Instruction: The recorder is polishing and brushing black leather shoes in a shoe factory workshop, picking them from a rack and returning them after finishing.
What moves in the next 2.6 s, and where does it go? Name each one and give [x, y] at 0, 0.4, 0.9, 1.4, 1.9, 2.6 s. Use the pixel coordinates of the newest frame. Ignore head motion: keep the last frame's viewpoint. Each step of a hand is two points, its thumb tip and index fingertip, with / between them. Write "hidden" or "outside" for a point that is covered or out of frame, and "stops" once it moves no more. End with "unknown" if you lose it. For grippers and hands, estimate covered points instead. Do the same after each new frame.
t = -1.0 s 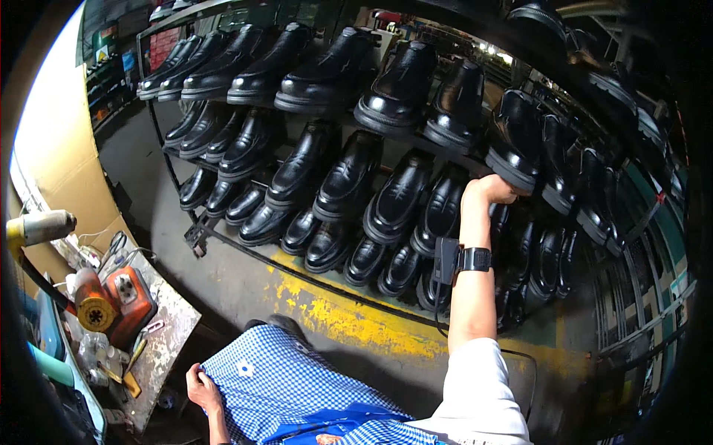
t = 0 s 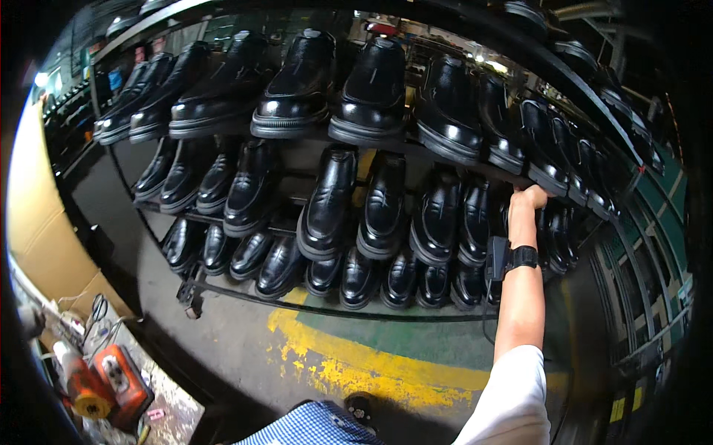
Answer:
wheeled metal rack of black leather shoes: [362, 200] [358, 196] [367, 172] stops
left hand: outside/[220, 444] [230, 441]/[230, 438] [237, 424]/[234, 430] [259, 428]/[261, 437] [208, 360]/[210, 369] [245, 339]/[246, 346]
right hand: [554, 180]/[542, 172] [552, 181]/[545, 175] [541, 241]/[546, 244] [477, 179]/[498, 158] [486, 190]/[502, 161] [549, 3]/outside

